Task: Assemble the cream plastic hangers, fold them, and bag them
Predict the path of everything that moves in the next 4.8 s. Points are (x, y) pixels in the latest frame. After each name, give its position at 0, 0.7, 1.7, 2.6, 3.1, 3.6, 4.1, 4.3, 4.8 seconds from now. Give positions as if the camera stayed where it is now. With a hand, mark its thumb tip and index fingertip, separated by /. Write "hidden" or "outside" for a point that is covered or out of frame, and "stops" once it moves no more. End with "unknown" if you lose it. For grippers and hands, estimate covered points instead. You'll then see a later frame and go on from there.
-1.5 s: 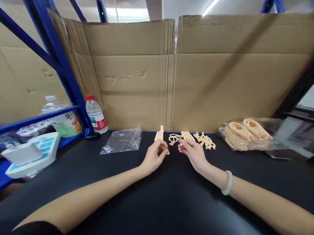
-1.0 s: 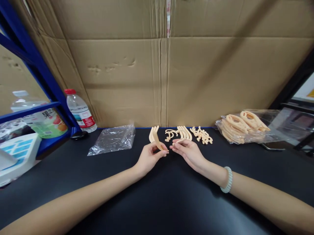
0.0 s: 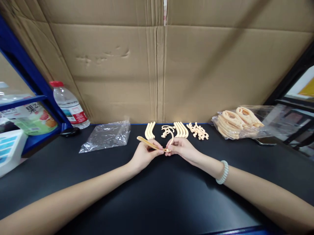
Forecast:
cream plastic hanger arm: (149, 144) (151, 142) (154, 140) (149, 138) (145, 139) (148, 141) (148, 144) (149, 145) (150, 146)
cream plastic hanger hook: (171, 136) (171, 138) (171, 136) (176, 140) (166, 133) (162, 136) (158, 143) (159, 146) (159, 146)
cream plastic hanger arm: (177, 129) (177, 129) (177, 129) (177, 126) (185, 130) (181, 132) (176, 133) (180, 142) (179, 143)
left hand: (165, 152)/(161, 151) (166, 152)/(163, 152) (167, 151)/(164, 147) (163, 145)/(160, 143) (162, 146)/(155, 143) (165, 151)/(162, 146) (167, 154)/(164, 152) (168, 156)/(165, 155) (167, 157)/(165, 156)
right hand: (166, 147)/(168, 148) (166, 149)/(168, 149) (165, 147)/(165, 146) (179, 132)/(176, 134) (188, 131)/(182, 131) (176, 145)/(178, 131) (171, 150)/(170, 143) (169, 153)/(168, 146) (168, 156)/(168, 153)

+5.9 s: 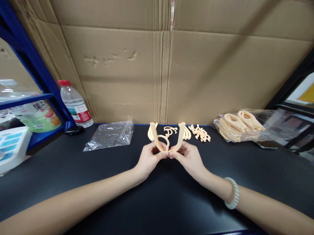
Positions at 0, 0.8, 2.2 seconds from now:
cream plastic hanger arm: (157, 142) (147, 138) (156, 149)
cream plastic hanger hook: (166, 139) (164, 132) (173, 137)
cream plastic hanger arm: (180, 140) (180, 149) (186, 150)
left hand: (171, 153)/(168, 151) (156, 138)/(154, 135) (152, 148)/(151, 150)
right hand: (168, 154)/(172, 153) (191, 150)/(194, 149) (197, 152)/(200, 152)

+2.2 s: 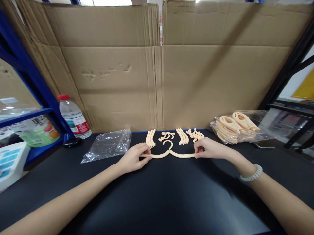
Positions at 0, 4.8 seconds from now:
left hand: (150, 156)/(149, 157) (141, 156)/(143, 154)

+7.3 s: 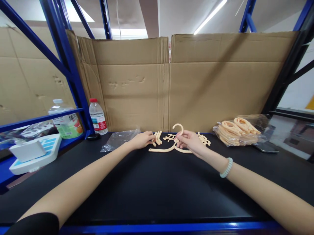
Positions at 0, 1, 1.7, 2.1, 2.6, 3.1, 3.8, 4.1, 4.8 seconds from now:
cream plastic hanger arm: (154, 139) (161, 151) (158, 150) (158, 151) (159, 155) (159, 155) (159, 151) (157, 149) (156, 148)
cream plastic hanger hook: (181, 129) (180, 143) (178, 144) (177, 144) (177, 145) (178, 145) (178, 144) (173, 143) (171, 142)
left hand: (152, 142)/(154, 144) (165, 157)/(166, 158) (166, 154)/(161, 151) (166, 155)/(162, 153) (169, 159)/(163, 159) (170, 159)/(163, 159) (168, 154)/(161, 149) (172, 158)/(166, 153) (170, 156)/(165, 153)
right hand: (176, 137)/(178, 137) (173, 154)/(173, 155) (173, 156)/(174, 157) (173, 154)/(174, 156) (172, 154)/(176, 157) (171, 155)/(176, 157) (172, 152)/(174, 156) (175, 145)/(173, 147) (184, 139)/(182, 141)

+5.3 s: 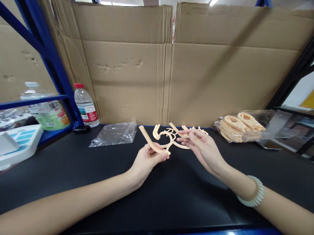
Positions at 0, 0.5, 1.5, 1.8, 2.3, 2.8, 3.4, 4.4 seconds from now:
cream plastic hanger arm: (151, 144) (151, 144) (156, 147) (156, 148) (155, 146) (146, 143) (162, 147) (161, 145)
cream plastic hanger hook: (170, 137) (163, 140) (165, 151) (165, 148) (169, 141) (170, 132) (181, 133) (174, 136)
cream plastic hanger arm: (178, 132) (177, 137) (178, 142) (177, 143) (182, 142) (181, 150) (190, 148) (189, 146)
left hand: (169, 154)/(162, 149) (169, 156)/(163, 150) (174, 162)/(168, 157) (174, 163)/(167, 158) (173, 161)/(166, 156) (158, 144)/(155, 145) (153, 147)/(149, 147) (151, 147)/(153, 147)
right hand: (189, 133)/(184, 134) (180, 149)/(180, 136) (173, 156)/(174, 155) (173, 158)/(174, 156) (172, 158)/(177, 157) (187, 150)/(187, 151) (197, 148)/(199, 149) (192, 150)/(189, 144)

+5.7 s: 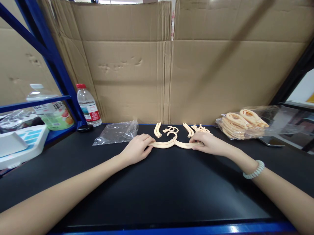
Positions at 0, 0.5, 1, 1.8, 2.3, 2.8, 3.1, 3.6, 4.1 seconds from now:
cream plastic hanger hook: (172, 127) (172, 127) (172, 127) (171, 128) (167, 123) (162, 118) (159, 122) (171, 122) (198, 166)
cream plastic hanger arm: (156, 131) (156, 131) (156, 131) (156, 131) (156, 131) (156, 131) (153, 131) (160, 131) (136, 191)
left hand: (152, 146)/(155, 145) (151, 145)/(155, 144) (151, 146)/(155, 143) (156, 127)/(157, 124) (194, 139)/(197, 130) (190, 176)/(195, 174) (186, 175)/(189, 176) (164, 166)/(161, 157) (155, 177)/(155, 171)
right hand: (193, 146)/(192, 147) (192, 146)/(191, 147) (192, 147)/(190, 145) (172, 127)/(168, 128) (175, 116)/(174, 117) (166, 121)/(160, 116) (159, 132)/(155, 128) (173, 143)/(165, 125) (190, 189)/(182, 150)

